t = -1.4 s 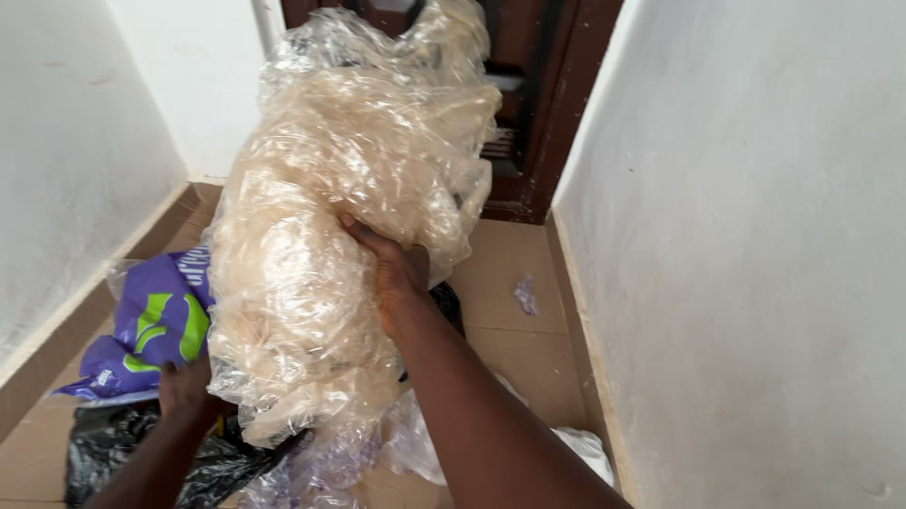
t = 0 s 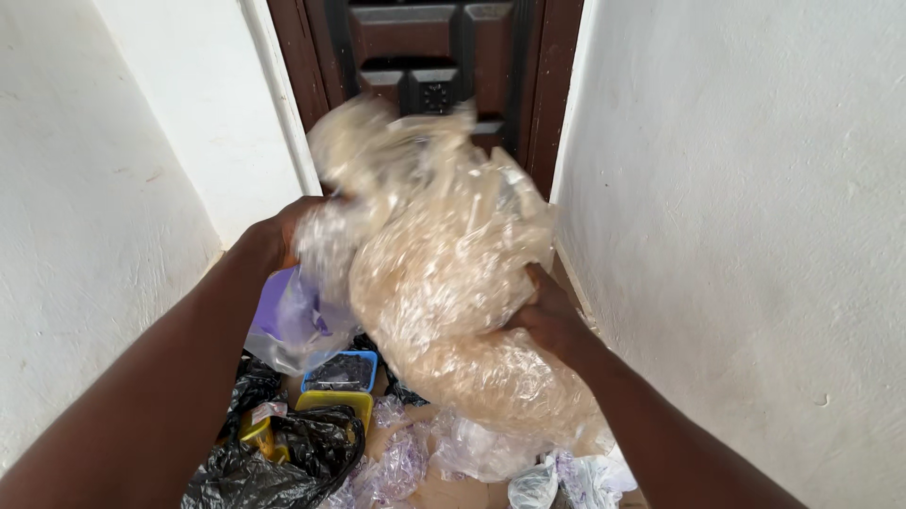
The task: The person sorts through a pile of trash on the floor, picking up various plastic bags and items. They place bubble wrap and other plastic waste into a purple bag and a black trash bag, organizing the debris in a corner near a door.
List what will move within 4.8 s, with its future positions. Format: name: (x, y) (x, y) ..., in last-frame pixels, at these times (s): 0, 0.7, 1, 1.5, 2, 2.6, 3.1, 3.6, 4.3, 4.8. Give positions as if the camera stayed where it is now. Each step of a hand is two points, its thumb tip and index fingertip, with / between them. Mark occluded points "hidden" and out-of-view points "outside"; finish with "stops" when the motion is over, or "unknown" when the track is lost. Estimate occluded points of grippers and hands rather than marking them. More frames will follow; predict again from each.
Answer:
bundle of beige clear plastic wrap: (446, 276) (511, 309) (486, 280) (443, 304) (466, 339) (441, 396) (472, 348) (478, 346) (431, 378) (443, 343)
purple and clear printed bag: (297, 304) (299, 287) (302, 300) (327, 273) (376, 266) (414, 251) (450, 198) (404, 269) (396, 226) (434, 245)
left hand: (349, 203)/(349, 219) (328, 211)/(338, 233) (318, 226)/(330, 250) (377, 171)/(393, 189) (436, 198)/(435, 205) (366, 298)/(363, 276) (411, 239)/(402, 228) (455, 248)/(450, 250) (263, 242)/(268, 234) (369, 258)/(369, 252)
right hand: (496, 327)/(517, 267) (532, 336)/(557, 284) (541, 327)/(559, 266) (473, 323)/(502, 284) (448, 345)/(472, 304) (472, 301)/(475, 314) (467, 303)/(507, 294) (414, 357)/(422, 315) (468, 310)/(461, 315) (470, 282)/(461, 287)

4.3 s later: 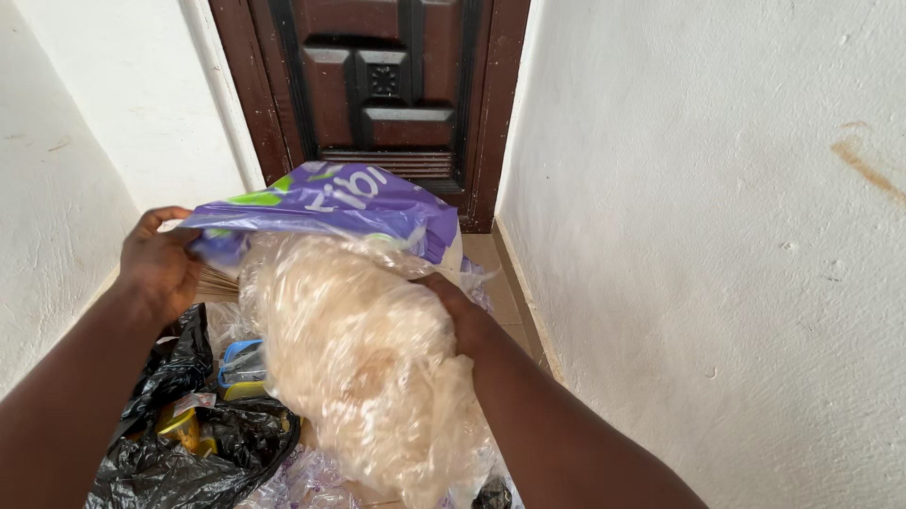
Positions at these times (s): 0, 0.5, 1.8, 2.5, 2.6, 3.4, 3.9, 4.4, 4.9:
bundle of beige clear plastic wrap: (371, 361) (383, 326) (378, 289) (360, 314) (346, 313) (320, 370) (327, 330) (326, 266) (362, 328)
purple and clear printed bag: (333, 209) (369, 227) (408, 233) (372, 238) (359, 243) (309, 293) (297, 272) (265, 230) (320, 262)
left hand: (188, 223)/(194, 215) (303, 241)/(305, 235) (326, 198)/(324, 200) (316, 185)/(317, 187) (310, 176)/(317, 176) (327, 178)/(337, 195) (261, 138)/(272, 152) (74, 141)/(73, 156) (156, 122)/(184, 143)
right hand: (407, 293)/(402, 299) (409, 265)/(403, 271) (350, 266)/(411, 241) (332, 279)/(361, 223) (328, 323)/(369, 253) (292, 313)/(305, 278) (413, 281)/(413, 305) (414, 193)/(422, 197) (456, 161)/(445, 163)

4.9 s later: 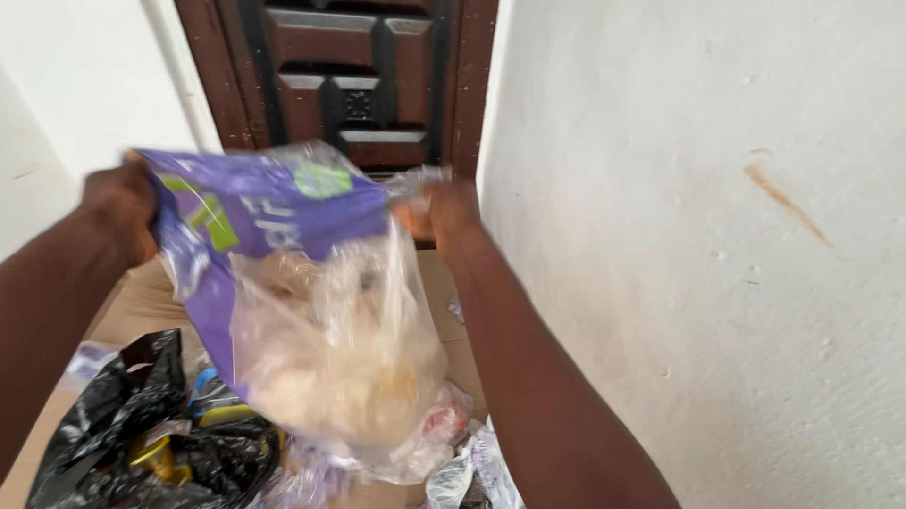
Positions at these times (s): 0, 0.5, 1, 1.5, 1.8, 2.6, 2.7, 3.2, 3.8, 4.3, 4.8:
bundle of beige clear plastic wrap: (340, 346) (351, 321) (347, 363) (306, 349) (263, 343) outside outside outside outside outside outside
purple and clear printed bag: (297, 283) (299, 244) (311, 291) (283, 269) (229, 253) (24, 349) outside outside outside outside outside
left hand: (132, 149)/(160, 169) (119, 103)/(139, 121) (177, 134)/(183, 159) (68, 94)/(102, 131) outside outside outside outside outside outside outside
right hand: (429, 183)/(419, 185) (476, 171)/(467, 169) (439, 191)/(437, 196) (405, 125)/(408, 143) (372, 74)/(376, 93) outside outside outside outside outside unknown

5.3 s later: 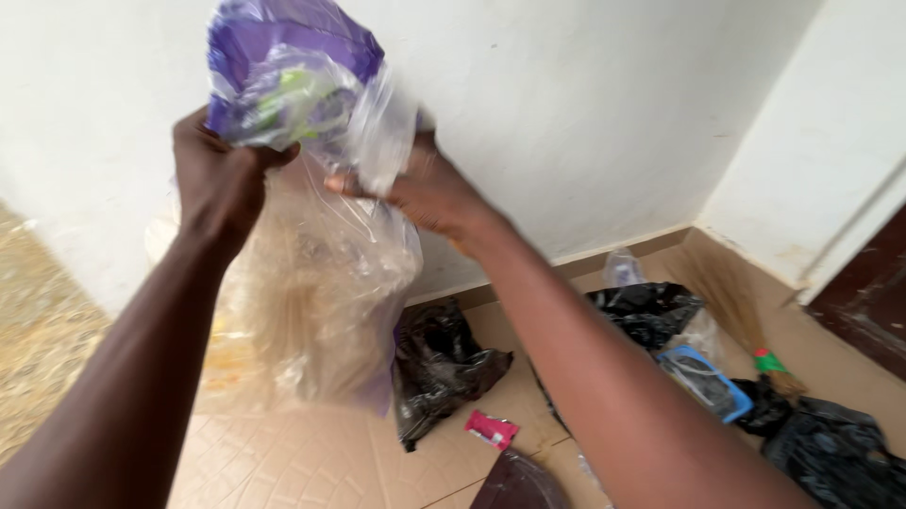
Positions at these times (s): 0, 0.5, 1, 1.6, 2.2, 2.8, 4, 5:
bundle of beige clear plastic wrap: (297, 297) (285, 414) (277, 412) (321, 378) stops
purple and clear printed bag: (297, 226) (300, 348) (273, 324) (259, 309) stops
small plain black plastic bag: (442, 365) (442, 365) (442, 365) (442, 365) (442, 365) (479, 355) (864, 503) (714, 415)
left hand: (286, 146)/(284, 119) (209, 231)/(216, 234) (119, 180)/(48, 171) (380, 186)/(370, 140) (448, 282)/(424, 236) (506, 311)/(449, 273) (771, 394)/(760, 389) (756, 292)/(726, 320)
right hand: (335, 194)/(370, 136) (336, 254)/(357, 254) (323, 246)/(342, 201) (399, 255)/(416, 164) (504, 314)/(506, 249) (505, 365)/(513, 358) outside (759, 474)/(758, 476)

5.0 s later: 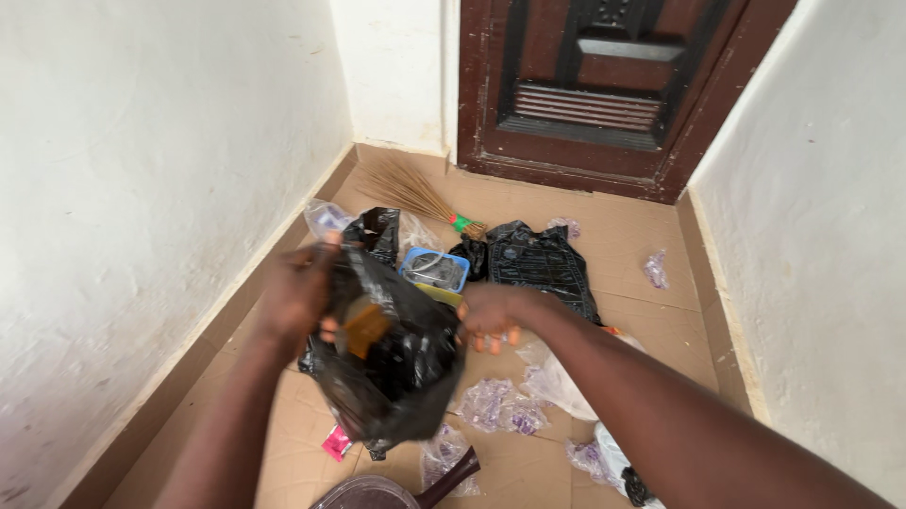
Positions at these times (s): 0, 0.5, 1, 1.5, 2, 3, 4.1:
small plain black plastic bag: (385, 353) (259, 334) (250, 392) (283, 331) stops
black plastic bag with grid print: (541, 271) (541, 271) (541, 271) (541, 271) (541, 271) (568, 279) (544, 324)
left hand: (336, 235)/(348, 265) (183, 268)/(173, 259) (256, 312)/(198, 306) (445, 286)/(422, 236) (510, 272)/(487, 239) (534, 262)/(523, 262) (533, 299)/(507, 293)
right hand: (458, 346)/(466, 342) (322, 308)/(324, 305) (306, 332)/(301, 339) (483, 257)/(488, 246) (567, 263)/(576, 256) (601, 242)/(605, 253) (586, 278)/(584, 268)

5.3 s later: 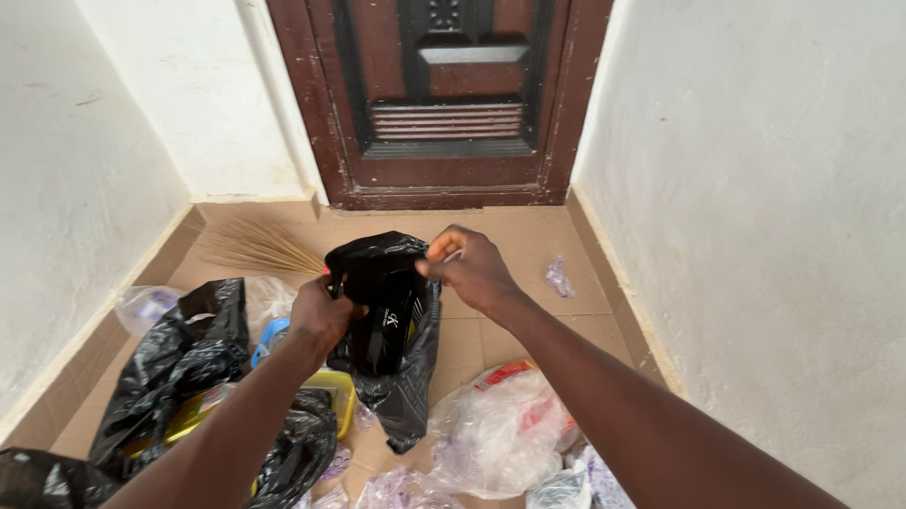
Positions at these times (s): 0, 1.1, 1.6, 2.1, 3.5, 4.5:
black plastic bag with grid print: (385, 332) (329, 357) (344, 366) (344, 366) (357, 374) (378, 354)
crumpled clear purple-printed sachets: (396, 492) (396, 492) (396, 491) (398, 459) (354, 339) (392, 315)
crumpled clear plastic sachet: (326, 499) (326, 499) (345, 497) (350, 470) (301, 381) (328, 344)
left hand: (363, 311)/(360, 291) (308, 383)/(296, 375) outside/(348, 482) (373, 472)/(373, 457) (306, 411)/(296, 416) (338, 354)/(329, 334)
right hand: (436, 268)/(442, 262) (400, 478)/(375, 430) outside/(389, 481) (395, 450)/(378, 426) (356, 316)/(360, 311) (412, 303)/(418, 304)

